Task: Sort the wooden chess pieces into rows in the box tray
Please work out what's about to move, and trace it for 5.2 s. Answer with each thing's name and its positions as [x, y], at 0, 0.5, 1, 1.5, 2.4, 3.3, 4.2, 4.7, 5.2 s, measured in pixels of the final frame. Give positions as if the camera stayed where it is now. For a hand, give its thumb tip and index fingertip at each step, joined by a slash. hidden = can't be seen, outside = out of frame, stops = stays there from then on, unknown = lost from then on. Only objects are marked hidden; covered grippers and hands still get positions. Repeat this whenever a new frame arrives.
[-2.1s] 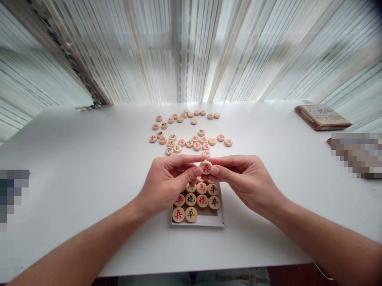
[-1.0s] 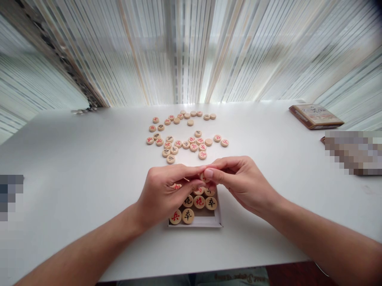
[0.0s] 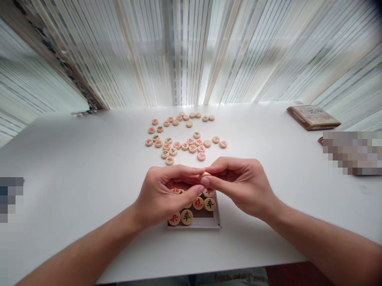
round wooden chess piece with red character: [205, 177] [199, 173] [200, 170] [199, 173] [204, 180] [203, 180] [200, 171] [198, 170] [200, 175]
left hand: [203, 188]/[209, 175] [200, 178]/[199, 172] [199, 180]/[201, 165] [200, 176]/[202, 167] [203, 189]/[211, 173] [206, 190]/[211, 173] [203, 179]/[202, 167] [205, 180]/[201, 164] [204, 182]/[196, 169]
right hand: [200, 189]/[203, 177] [203, 178]/[195, 172] [204, 176]/[200, 164] [200, 183]/[195, 170] [196, 201]/[200, 188] [202, 185]/[200, 188] [200, 182]/[197, 173] [202, 179]/[198, 173] [200, 182]/[196, 175]

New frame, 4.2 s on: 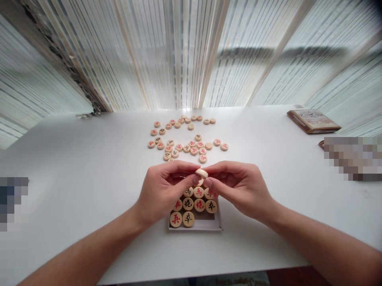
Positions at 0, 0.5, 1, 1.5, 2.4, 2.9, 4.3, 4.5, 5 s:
round wooden chess piece with red character: [202, 173] [200, 173] [202, 178] [203, 194] [200, 219] stops
round wooden chess piece with red character: [224, 147] [224, 147] [224, 147] [224, 147] [224, 147] [224, 147] [224, 147] [224, 148] [212, 161]
left hand: [204, 181]/[204, 169] [207, 182]/[203, 166] [206, 184]/[198, 171] [196, 168]/[195, 166] [190, 166]/[193, 166] [189, 165]/[192, 165] [174, 152]/[177, 154] [175, 153]/[178, 155] [188, 162]/[191, 164]
right hand: [202, 184]/[199, 175] [204, 181]/[200, 175] [201, 184]/[198, 177] [203, 197]/[201, 194] [205, 220]/[205, 228] [204, 219]/[206, 229] [221, 147]/[225, 143] [220, 148]/[224, 147] [209, 166]/[206, 158]

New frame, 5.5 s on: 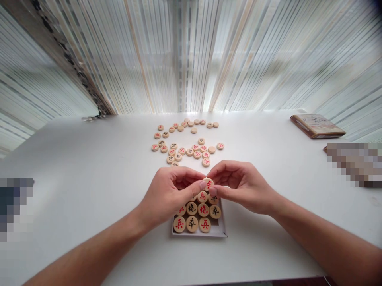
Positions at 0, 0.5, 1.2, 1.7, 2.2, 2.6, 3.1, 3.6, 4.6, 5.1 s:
round wooden chess piece with red character: [208, 184] [208, 181] [210, 185] [209, 180] [209, 177] [211, 180] [214, 183] [213, 178] [215, 183] [212, 180]
left hand: [210, 183]/[210, 182] [210, 183]/[208, 184] [214, 191]/[213, 182] [211, 182]/[212, 173] [212, 183]/[212, 169] [216, 193]/[211, 176] [214, 194]/[215, 183] [214, 190]/[209, 175] [216, 201]/[212, 183] [206, 187]/[210, 177]
right hand: [208, 198]/[207, 183] [209, 191]/[208, 180] [208, 191]/[210, 184] [210, 184]/[207, 177] [210, 190]/[206, 172] [209, 197]/[206, 177] [208, 191]/[209, 184] [210, 193]/[205, 173] [210, 192]/[210, 184] [211, 188]/[208, 178]

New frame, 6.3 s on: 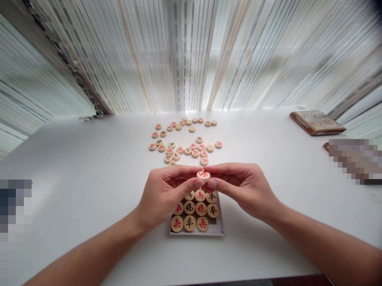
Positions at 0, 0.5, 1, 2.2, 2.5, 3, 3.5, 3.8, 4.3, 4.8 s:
round wooden chess piece with red character: [204, 176] [204, 176] [206, 181] [210, 188] [210, 190] [206, 188] [205, 182] [204, 179] [207, 185] [206, 202]
left hand: [210, 185]/[209, 170] [205, 180]/[205, 173] [210, 191]/[212, 174] [207, 193]/[216, 180] [207, 195]/[219, 182] [209, 196]/[215, 181] [209, 186]/[212, 177] [206, 183]/[207, 177] [202, 187]/[209, 185] [187, 177]/[197, 174]
right hand: [206, 187]/[202, 168] [205, 188]/[201, 179] [202, 197]/[205, 187] [203, 209]/[212, 193] [204, 203]/[212, 195] [205, 191]/[209, 196] [210, 180]/[206, 190] [212, 172]/[206, 186] [202, 200]/[204, 184] [205, 210]/[207, 200]

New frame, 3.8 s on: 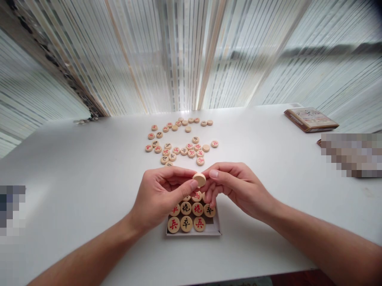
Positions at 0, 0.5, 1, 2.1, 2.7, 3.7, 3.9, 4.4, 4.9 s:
round wooden chess piece with red character: [199, 180] [203, 185] [202, 202] [200, 224] stops
round wooden chess piece with red character: [200, 161] [200, 161] [200, 161] [200, 161] [200, 161] [200, 161] [200, 161] [201, 165] [204, 168]
left hand: [201, 183]/[202, 177] [197, 187]/[204, 186] [182, 177]/[192, 175] [180, 172]/[189, 170] [181, 172]/[189, 170] [173, 162]/[178, 160] [170, 159]/[176, 157] [169, 160]/[176, 158] [172, 164]/[180, 162]
right hand: [206, 173]/[201, 187] [197, 200]/[199, 184] [200, 210]/[202, 201] [201, 232]/[202, 227] [202, 227]/[208, 232] [213, 157]/[217, 166] [212, 158]/[213, 163] [209, 167]/[200, 167] [205, 169]/[200, 167]

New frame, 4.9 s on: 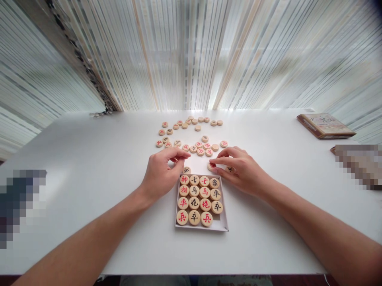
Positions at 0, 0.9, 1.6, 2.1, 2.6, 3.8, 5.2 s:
left hand: [182, 160]/[189, 158] [184, 165]/[194, 166] [123, 168]/[122, 177] [72, 175]/[67, 184] [166, 158]/[163, 166] [215, 172]/[219, 166] [218, 172]/[216, 160]
right hand: [213, 167]/[208, 165] [214, 172]/[209, 168] [216, 171]/[208, 165] [215, 170]/[208, 165] [211, 168]/[211, 166] [215, 174]/[215, 166] [220, 168]/[213, 161]

